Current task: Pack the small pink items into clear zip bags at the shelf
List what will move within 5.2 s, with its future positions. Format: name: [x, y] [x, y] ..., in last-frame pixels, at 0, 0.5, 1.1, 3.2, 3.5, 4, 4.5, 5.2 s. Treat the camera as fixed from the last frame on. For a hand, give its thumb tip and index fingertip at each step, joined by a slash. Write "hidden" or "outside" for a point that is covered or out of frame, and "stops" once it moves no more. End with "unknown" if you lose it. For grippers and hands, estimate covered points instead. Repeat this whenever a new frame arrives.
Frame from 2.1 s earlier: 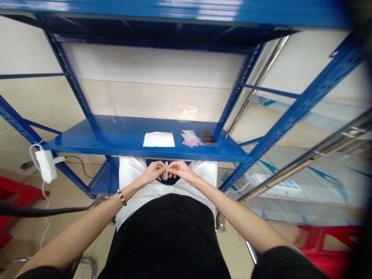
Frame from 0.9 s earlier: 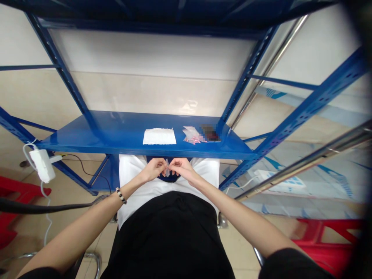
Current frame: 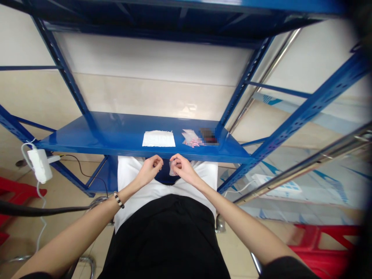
small clear zip bag: [173, 168] [167, 160] [147, 123] hidden [164, 115] [162, 116] [163, 117] [158, 115]
left hand: [163, 163]/[164, 164] [160, 158]/[163, 160] [143, 126]/[144, 127] unknown
right hand: [174, 168]/[171, 161] [176, 159]/[174, 150] [163, 132]/[161, 122] [167, 128]/[166, 121] stops

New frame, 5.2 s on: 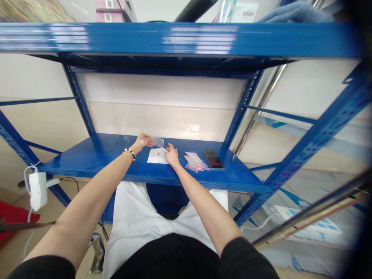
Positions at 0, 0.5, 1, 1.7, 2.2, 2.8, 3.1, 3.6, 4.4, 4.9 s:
small clear zip bag: [158, 142] [141, 150] [133, 157] stops
small clear zip bag: hidden hidden hidden [191, 159] [171, 181] [167, 198] [166, 197] [169, 196] [167, 199] [168, 199]
left hand: [154, 141]/[154, 141] [140, 150]/[140, 143] [139, 158]/[141, 153] [184, 203]/[193, 187] [173, 194]/[179, 184] [169, 205]/[167, 201] [167, 199]/[167, 190] [169, 195]/[167, 201] [168, 199]/[168, 206] [166, 202]/[163, 207]
right hand: [168, 154]/[168, 144] [168, 154]/[168, 144] [174, 152]/[166, 147] [195, 160]/[192, 160] [179, 179]/[174, 177] [172, 193]/[170, 192] [172, 195]/[172, 196] [171, 194]/[170, 196] [168, 200]/[169, 201] [170, 200]/[171, 194]

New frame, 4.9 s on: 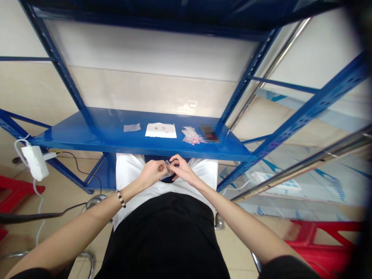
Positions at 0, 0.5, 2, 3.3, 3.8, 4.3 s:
small clear zip bag: [167, 166] [170, 158] [157, 119] [161, 116] hidden hidden
left hand: [165, 168]/[163, 173] [165, 158]/[164, 156] [154, 119]/[154, 121] [161, 117]/[160, 118] unknown
right hand: [170, 167]/[170, 162] [175, 157]/[175, 151] [168, 120]/[167, 115] stops

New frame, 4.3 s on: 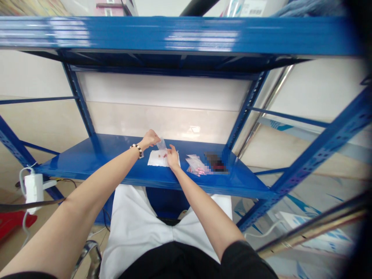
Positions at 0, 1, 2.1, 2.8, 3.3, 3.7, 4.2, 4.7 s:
small clear zip bag: hidden [195, 162] [167, 200] [169, 198] [166, 205] stops
right hand: [170, 151]/[169, 144] [194, 164]/[194, 160] [177, 195]/[174, 198] [177, 194]/[178, 194] [168, 203]/[168, 208] [168, 206]/[168, 208] [168, 204]/[168, 209] [170, 207]/[169, 209]

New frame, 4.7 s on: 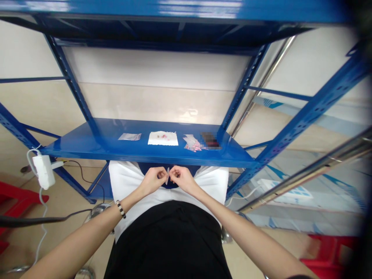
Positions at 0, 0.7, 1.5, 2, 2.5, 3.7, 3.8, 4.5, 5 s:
small clear zip bag: [168, 175] [169, 173] [169, 163] [149, 130] [153, 128] [160, 128] [160, 127] [162, 127] [163, 126]
left hand: [167, 176]/[167, 180] [167, 176]/[165, 179] [161, 164]/[162, 167] [145, 134]/[146, 135] [149, 129]/[150, 131] [160, 126]/[159, 128] [160, 126]/[159, 128] unknown
right hand: [170, 176]/[169, 177] [173, 175]/[172, 169] [179, 168]/[180, 153] [172, 136]/[173, 128] [170, 134]/[170, 126] stops

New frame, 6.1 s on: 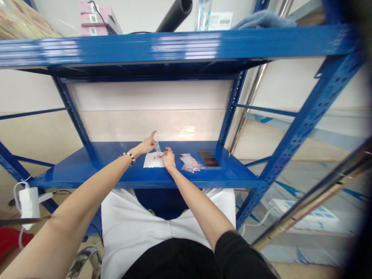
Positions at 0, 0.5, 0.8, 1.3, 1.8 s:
small clear zip bag: [158, 147] [158, 147] [158, 148] [151, 142] [123, 158]
left hand: [154, 147]/[156, 131] [153, 148]/[159, 142] [154, 148]/[158, 145] [146, 138]/[147, 139] [121, 158]/[120, 160]

